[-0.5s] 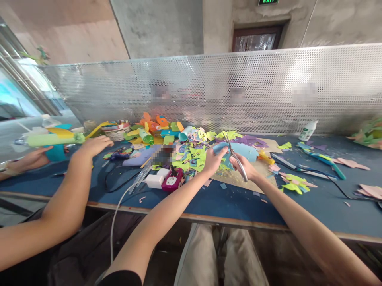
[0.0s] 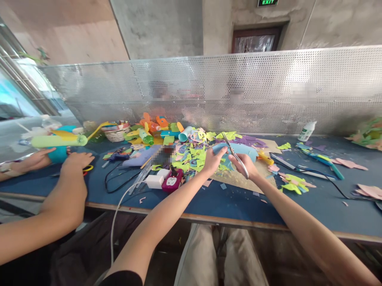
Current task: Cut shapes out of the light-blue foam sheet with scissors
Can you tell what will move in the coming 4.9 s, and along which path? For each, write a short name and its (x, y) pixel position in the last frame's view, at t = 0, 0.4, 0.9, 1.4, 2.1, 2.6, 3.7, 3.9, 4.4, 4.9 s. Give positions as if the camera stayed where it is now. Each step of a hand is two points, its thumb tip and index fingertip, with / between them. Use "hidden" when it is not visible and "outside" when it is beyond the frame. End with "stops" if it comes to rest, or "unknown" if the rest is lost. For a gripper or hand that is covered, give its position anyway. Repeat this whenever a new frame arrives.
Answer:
metal scissors: (236, 156) (245, 150) (233, 156) (233, 152) (237, 156) (239, 159) (237, 160) (238, 160) stops
left hand: (227, 147)/(227, 152) (224, 145)/(228, 147) (216, 142)/(217, 143) (220, 143)/(219, 143) (217, 148)/(218, 153) (221, 149)/(214, 155) (222, 148)/(220, 156) (223, 149)/(220, 157) (223, 149)/(221, 156) (223, 147)/(222, 152)
right hand: (229, 157)/(238, 165) (238, 152)/(239, 153) (232, 159)/(240, 165) (233, 158)/(238, 162) (236, 159)/(240, 164) (240, 164)/(239, 167) (239, 164)/(233, 168) (240, 164)/(233, 168) (240, 164)/(238, 170) (236, 162)/(235, 161)

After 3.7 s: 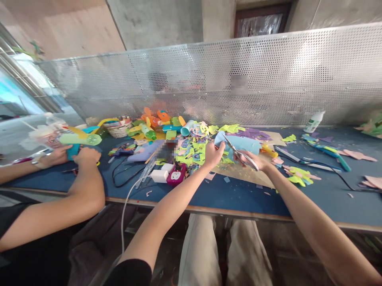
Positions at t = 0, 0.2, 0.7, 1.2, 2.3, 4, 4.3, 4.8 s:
left hand: (225, 142)/(223, 150) (226, 143)/(223, 150) (226, 143)/(224, 150) (226, 141)/(225, 146) (229, 144)/(227, 144) (229, 146)/(228, 150) (226, 142)/(227, 145) (221, 140)/(223, 145)

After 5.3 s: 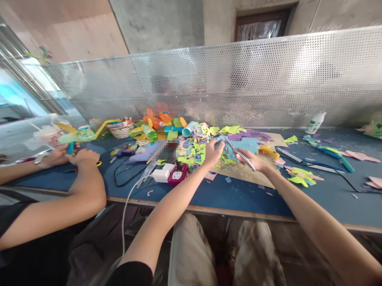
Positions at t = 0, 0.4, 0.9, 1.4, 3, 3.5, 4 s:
metal scissors: (239, 154) (239, 154) (237, 153) (238, 154) (242, 152) (240, 150) (243, 144)
small rounded light-blue foam cutout: (220, 142) (221, 142) (221, 142) (220, 142) hidden (229, 146) (224, 141)
right hand: (235, 157)/(239, 159) (236, 156)/(239, 161) (236, 156)/(240, 161) (235, 156)/(239, 162) (241, 147)/(240, 149) (239, 156)/(242, 149) (241, 148)/(247, 144)

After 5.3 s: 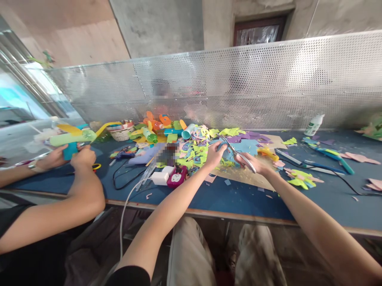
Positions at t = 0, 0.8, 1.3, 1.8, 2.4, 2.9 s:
metal scissors: (238, 155) (247, 156) (242, 156) stops
right hand: (237, 157)/(241, 165) (238, 155)/(245, 158) (238, 159)/(241, 163) (239, 158)/(246, 165) stops

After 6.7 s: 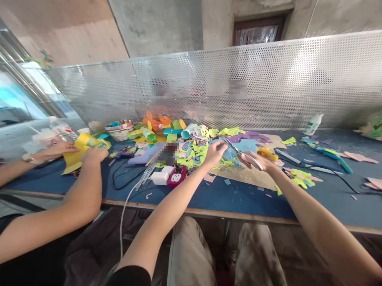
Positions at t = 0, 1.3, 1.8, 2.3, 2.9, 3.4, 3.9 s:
small rounded light-blue foam cutout: (221, 144) (221, 142) (222, 143) (222, 143) (224, 144) (235, 148) (236, 148)
left hand: (228, 145)/(228, 147) (227, 144)/(227, 146) (229, 145)/(229, 149) (228, 145)/(229, 148) (222, 140)/(222, 140) (231, 146)/(230, 148) (230, 147)/(229, 146)
right hand: (242, 157)/(247, 165) (239, 158)/(243, 162) (239, 158)/(242, 162) (239, 159)/(244, 163) (245, 144)/(245, 142) (242, 147)/(241, 148) (245, 146)/(243, 148)

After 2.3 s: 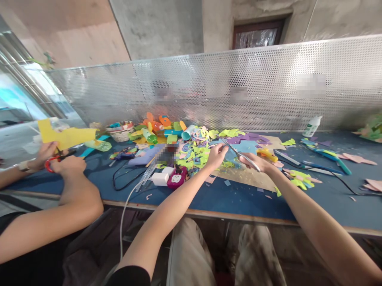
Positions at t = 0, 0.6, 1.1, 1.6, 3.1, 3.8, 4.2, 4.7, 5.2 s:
metal scissors: (242, 156) (241, 150) (240, 152) (240, 152) (240, 152) (240, 152) (244, 154) (254, 137) (267, 140)
small rounded light-blue foam cutout: (222, 145) (224, 145) (235, 150) (236, 150) (247, 177) stops
jagged light-blue foam offcut: hidden hidden (225, 144) (225, 144) (225, 144) (225, 144) (229, 145) (207, 128) hidden
left hand: (229, 147)/(229, 149) (222, 141)/(222, 141) (231, 147)/(230, 149) (230, 148)/(229, 147) (233, 160)/(231, 154) (235, 165)/(237, 155) (234, 153)/(233, 146) (223, 141)/(211, 128) (229, 151)/(225, 144)
right hand: (239, 160)/(244, 164) (245, 145)/(245, 144) (242, 148)/(241, 149) (245, 147)/(243, 149) (252, 154)/(257, 161) (242, 155)/(241, 146) (246, 160)/(248, 154) (245, 142)/(253, 141) (258, 137)/(264, 140)

